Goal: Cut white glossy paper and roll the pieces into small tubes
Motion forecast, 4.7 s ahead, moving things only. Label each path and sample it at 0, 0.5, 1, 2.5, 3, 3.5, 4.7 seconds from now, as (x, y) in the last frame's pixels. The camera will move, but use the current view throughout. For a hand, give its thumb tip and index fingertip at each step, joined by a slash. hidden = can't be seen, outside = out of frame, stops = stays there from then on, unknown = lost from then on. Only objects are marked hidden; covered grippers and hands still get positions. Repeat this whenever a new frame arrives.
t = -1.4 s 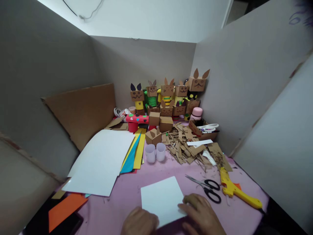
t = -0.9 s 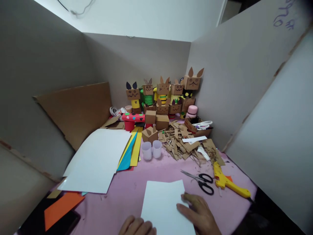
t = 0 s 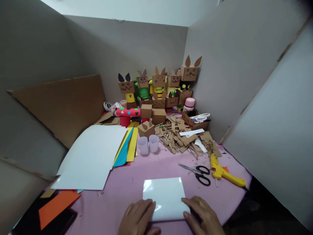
white glossy paper sheet: (165, 199) (164, 198) (163, 193) (159, 184) (149, 168) (156, 167) (158, 166)
left hand: (155, 222)/(155, 206) (155, 219)/(155, 210) (152, 194)/(153, 201) (147, 186)/(148, 178) (138, 168)/(138, 162) unknown
right hand: (186, 212)/(180, 199) (183, 217)/(177, 206) (179, 192)/(175, 194) (172, 180)/(172, 177) (163, 160)/(168, 163) (168, 159)/(172, 165) (168, 163)/(166, 164)

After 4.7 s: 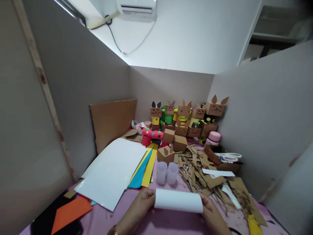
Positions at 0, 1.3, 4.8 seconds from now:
white glossy paper sheet: (179, 201) (168, 164) (182, 204)
left hand: (165, 195)/(166, 208) (153, 159)/(153, 162) (167, 196)/(162, 203)
right hand: (191, 202)/(187, 202) (179, 161)/(178, 164) (194, 207)/(196, 208)

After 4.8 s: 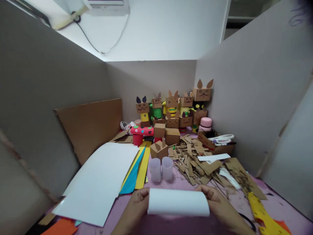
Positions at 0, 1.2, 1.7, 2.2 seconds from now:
white glossy paper sheet: (178, 202) (171, 200) (186, 210) (184, 207)
left hand: (161, 198)/(156, 207) (152, 221)/(161, 204) unknown
right hand: (192, 202)/(194, 202) (199, 182)/(194, 186) (195, 179)/(199, 192) (197, 182)/(203, 189)

